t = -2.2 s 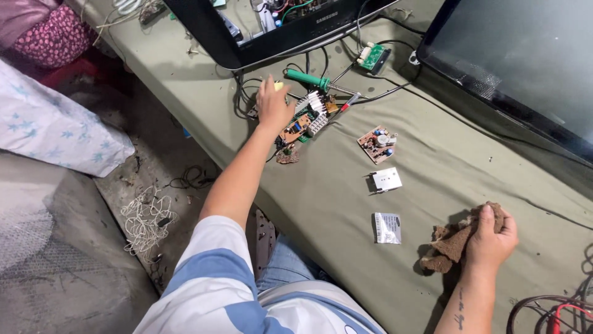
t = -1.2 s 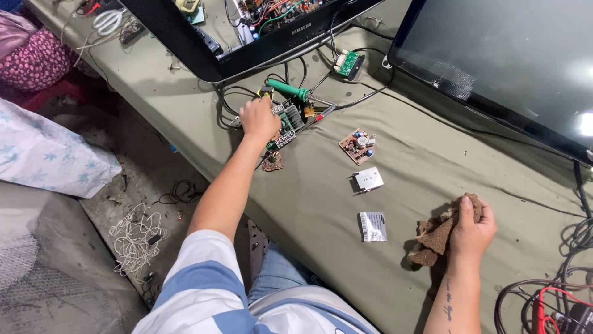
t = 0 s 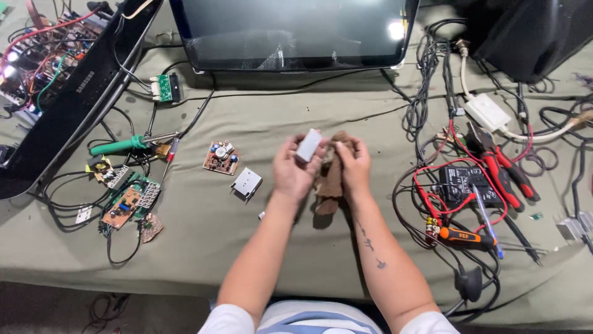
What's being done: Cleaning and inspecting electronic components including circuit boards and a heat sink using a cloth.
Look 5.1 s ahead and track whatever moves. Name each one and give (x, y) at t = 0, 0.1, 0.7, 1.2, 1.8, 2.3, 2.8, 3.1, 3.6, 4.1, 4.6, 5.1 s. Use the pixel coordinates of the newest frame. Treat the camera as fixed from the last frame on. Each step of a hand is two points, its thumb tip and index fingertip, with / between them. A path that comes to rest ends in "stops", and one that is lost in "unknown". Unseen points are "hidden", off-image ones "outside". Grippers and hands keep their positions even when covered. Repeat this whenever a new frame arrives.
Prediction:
brown cloth: (330, 178) (336, 174) (325, 191) (325, 191) (329, 186) (328, 188) (324, 190) (327, 188) (334, 174) (337, 176) (325, 189) (327, 188)
finned aluminium heat sink: (309, 146) (313, 146) (322, 149) (320, 154) (324, 159) (323, 157) (319, 149) (321, 154) (324, 142) (315, 145) (322, 149) (319, 144)
left hand: (299, 140)/(305, 137) (306, 139)/(310, 135) (318, 147)/(319, 136) (317, 149)/(317, 138) (320, 153)/(319, 139) (320, 151)/(319, 139) (317, 149)/(317, 135) (320, 151)/(321, 137) (326, 154)/(317, 131) (319, 148)/(316, 129) (324, 149)/(319, 133) (322, 144)/(318, 133)
right hand: (338, 143)/(342, 136) (349, 141)/(354, 135) (325, 154)/(325, 148) (323, 154)/(325, 149) (332, 149)/(334, 145) (330, 150)/(333, 147) (324, 152)/(326, 147) (326, 151)/(328, 144) (343, 140)/(346, 137) (348, 142)/(346, 137) (332, 148)/(338, 146) (328, 147)/(336, 145)

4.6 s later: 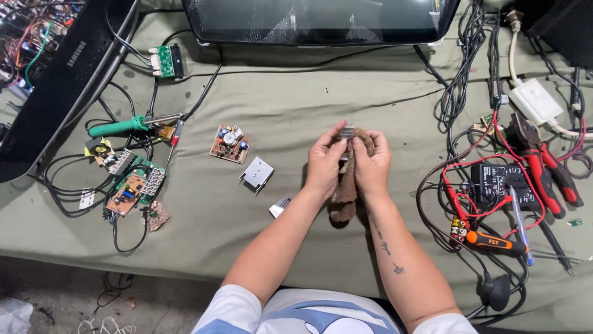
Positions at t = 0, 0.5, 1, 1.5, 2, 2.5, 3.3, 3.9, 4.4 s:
brown cloth: (346, 184) (348, 184) (364, 189) (364, 186) (359, 182) (347, 189) (346, 196) stops
finned aluminium heat sink: (345, 141) (343, 136) (342, 145) (340, 137) (338, 141) (328, 141) (327, 154) (331, 158) (339, 162)
left hand: (346, 140)/(342, 121) (346, 135)/(341, 122) (344, 143)/(342, 134) (340, 137)/(329, 116) (341, 150)/(335, 116) (334, 125)/(322, 121) (324, 129)/(327, 124) (330, 133)/(335, 128) (335, 140)/(342, 136)
right hand: (356, 140)/(362, 137) (352, 140)/(362, 137) (362, 141)/(365, 138) (358, 145)/(364, 135) (357, 139)/(367, 136) (337, 152)/(350, 144) (332, 152)/(333, 146) (339, 150)/(339, 146) (346, 148)/(346, 145)

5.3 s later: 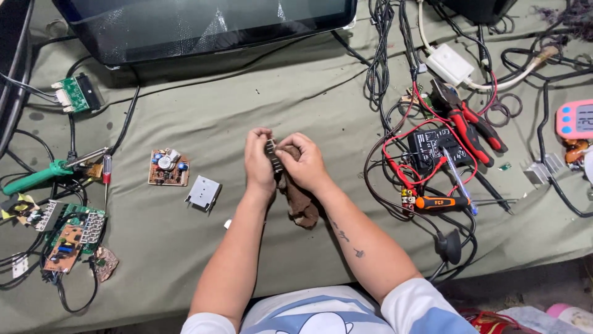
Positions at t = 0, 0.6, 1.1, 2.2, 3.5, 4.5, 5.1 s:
brown cloth: (298, 197) (301, 196) (310, 193) (290, 191) stops
finned aluminium heat sink: (273, 156) (286, 159) hidden (272, 156) (276, 141) (270, 145) (269, 142)
left hand: (264, 137)/(269, 132) (277, 138)/(283, 132) (274, 132)/(279, 124) (271, 125)/(266, 122) (264, 130)/(271, 129) (263, 124)/(271, 124) (262, 125)/(264, 119)
right hand: (277, 151)/(279, 148) (286, 146)/(286, 141) (294, 150)/(295, 148) (274, 160)/(279, 141) (276, 151)/(278, 145) (284, 149)/(284, 145) (273, 157)/(273, 148)

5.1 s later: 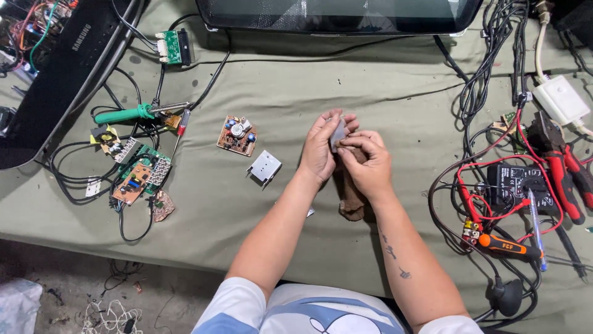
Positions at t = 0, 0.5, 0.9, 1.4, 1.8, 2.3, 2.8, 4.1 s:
brown cloth: (350, 188) (353, 187) (353, 190) (352, 191) (351, 188) (360, 192) (361, 190) (369, 174)
finned aluminium heat sink: (338, 135) (347, 142) (354, 138) (347, 133) (354, 139) (352, 139) (349, 139) (337, 123)
left hand: (336, 116)/(339, 111) (347, 121)/(353, 118) (352, 125)/(357, 121) (340, 117)/(348, 117) (352, 125)/(358, 120) (349, 123)/(355, 119) (344, 122)/(352, 118) (320, 117)/(338, 112)
right hand: (340, 150)/(343, 142) (351, 143)/(356, 137) (352, 145)/(357, 139) (345, 151)/(344, 144) (362, 138)/(370, 136) (352, 146)/(363, 142) (344, 152)/(359, 134) (378, 131)/(383, 126)

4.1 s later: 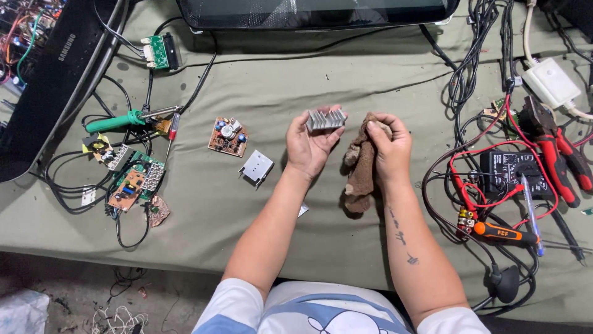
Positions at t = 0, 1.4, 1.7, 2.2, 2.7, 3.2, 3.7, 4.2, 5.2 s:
brown cloth: (360, 169) (354, 168) (348, 185) (348, 182) (358, 176) (340, 183) (332, 203) (329, 200) (339, 197)
finned aluminium heat sink: (326, 119) (335, 128) (332, 139) (328, 137) (343, 141) (321, 124) (305, 117) (299, 171) (299, 172)
left hand: (310, 113)/(327, 108) (332, 116)/(336, 112) (351, 128)/(348, 123) (338, 120)/(348, 118) (343, 127)/(348, 118) (314, 115)/(316, 104) (311, 122)/(305, 107) (296, 163)/(294, 148) (314, 170)/(314, 161)
right hand: (368, 125)/(373, 119) (365, 123)/(370, 122) (353, 129)/(355, 128) (356, 121)/(359, 121) (362, 125)/(365, 125) (348, 135)/(348, 132) (323, 163)/(322, 155) (325, 163)/(334, 154) (343, 204)/(364, 181)

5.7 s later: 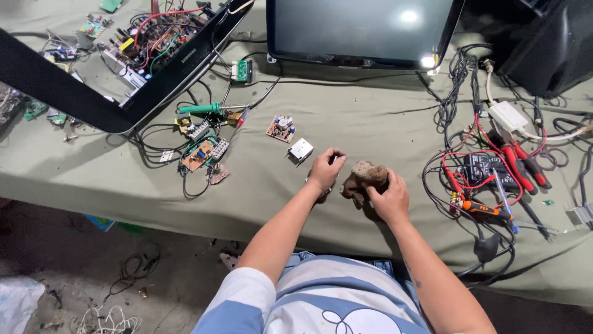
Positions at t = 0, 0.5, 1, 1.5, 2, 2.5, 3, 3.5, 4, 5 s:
brown cloth: (364, 181) (365, 187) (375, 189) (368, 187) (366, 194) (372, 188) (371, 135) (371, 146) (367, 141) (348, 150)
finned aluminium heat sink: (334, 159) (335, 160) (346, 169) (344, 166) (328, 159) (327, 169) (357, 133) (361, 132) (358, 129) (337, 126)
left hand: (344, 155)/(344, 153) (345, 161)/(346, 157) (353, 174)/(351, 159) (351, 164)/(349, 156) (325, 151)/(339, 146) (326, 157)/(341, 156) (365, 133)/(357, 123) (349, 119)/(361, 127) (365, 125)/(358, 121) (332, 120)/(335, 118)
right hand: (368, 190)/(382, 170) (372, 190)/(387, 172) (382, 189)/(392, 184) (384, 188)/(392, 171) (382, 186)/(382, 172) (390, 172)/(401, 156) (363, 130)/(368, 124) (382, 124)/(383, 120) (367, 127)/(368, 126) (344, 148)/(342, 140)

